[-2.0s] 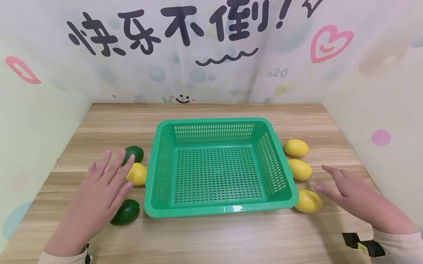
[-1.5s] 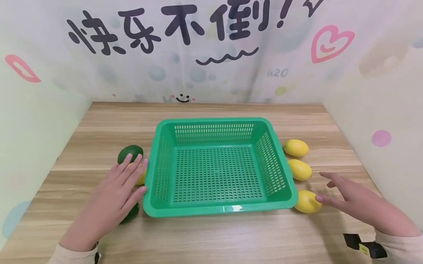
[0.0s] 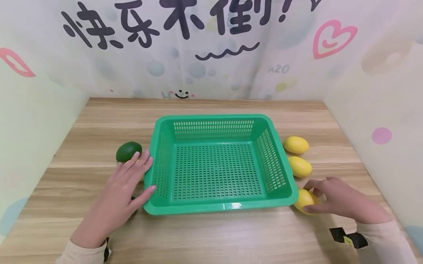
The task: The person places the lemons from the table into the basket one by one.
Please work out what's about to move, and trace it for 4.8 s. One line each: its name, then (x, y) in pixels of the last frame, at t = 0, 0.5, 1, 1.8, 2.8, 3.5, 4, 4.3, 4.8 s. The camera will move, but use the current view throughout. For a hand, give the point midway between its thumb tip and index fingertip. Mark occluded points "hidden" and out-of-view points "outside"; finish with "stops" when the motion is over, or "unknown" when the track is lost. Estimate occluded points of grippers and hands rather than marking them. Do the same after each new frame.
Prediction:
yellow lemon: (307, 201) (313, 195) (317, 190) (317, 187) (317, 177) (313, 173) (307, 171) (306, 169) (300, 167)
right hand: (302, 203) (308, 197) (314, 191) (314, 189) (314, 179) (312, 176) (307, 173) (304, 171) (298, 169)

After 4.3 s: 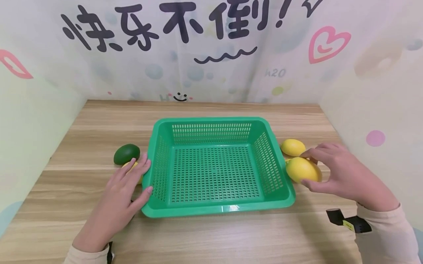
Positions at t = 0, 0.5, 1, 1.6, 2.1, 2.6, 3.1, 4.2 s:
yellow lemon: (303, 171) (298, 168) (294, 166) (293, 164) (294, 163) (294, 159) (291, 158) (283, 153)
right hand: (302, 173) (296, 170) (291, 167) (292, 166) (292, 165) (291, 162) (288, 160) (279, 155)

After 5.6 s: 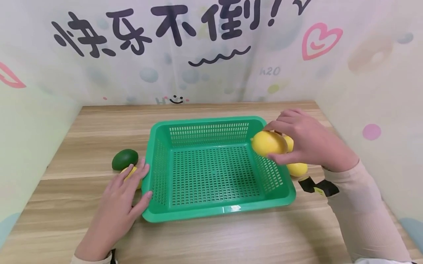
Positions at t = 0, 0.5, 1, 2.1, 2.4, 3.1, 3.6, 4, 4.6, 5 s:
yellow lemon: (269, 144) (265, 142) (261, 142) (256, 139) (253, 138) (243, 135) (239, 135) (236, 133) (229, 133) (223, 134)
right hand: (266, 146) (262, 143) (258, 143) (254, 140) (251, 139) (240, 137) (237, 135) (233, 134) (226, 133) (221, 135)

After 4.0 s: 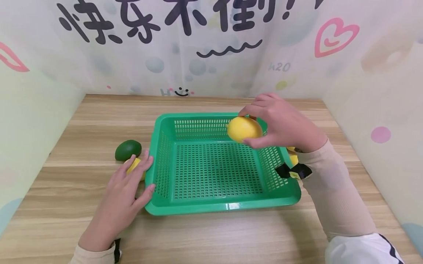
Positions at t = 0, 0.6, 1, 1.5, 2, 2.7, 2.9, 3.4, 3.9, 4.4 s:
yellow lemon: (245, 130) (237, 129) (231, 131) (226, 131) (221, 132) (212, 138) (210, 138) (208, 140) (204, 145) (203, 144)
right hand: (241, 131) (234, 130) (229, 131) (223, 132) (218, 134) (208, 139) (207, 140) (205, 141) (201, 146) (200, 145)

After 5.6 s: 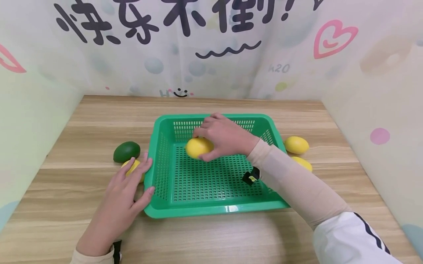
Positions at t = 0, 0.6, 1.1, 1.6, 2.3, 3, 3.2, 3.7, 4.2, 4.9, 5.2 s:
yellow lemon: (200, 148) (196, 149) (195, 151) stops
right hand: (197, 149) (194, 151) (193, 151) (193, 151) (193, 152) (191, 155) (190, 156) (189, 155) (192, 150) (196, 147) (200, 140)

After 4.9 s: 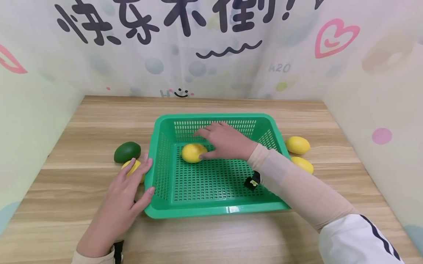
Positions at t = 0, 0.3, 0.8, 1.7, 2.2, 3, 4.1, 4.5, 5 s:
right hand: (196, 147) (200, 141) (209, 134) (221, 124) (231, 125) (242, 129) (259, 128) (266, 127) (273, 130)

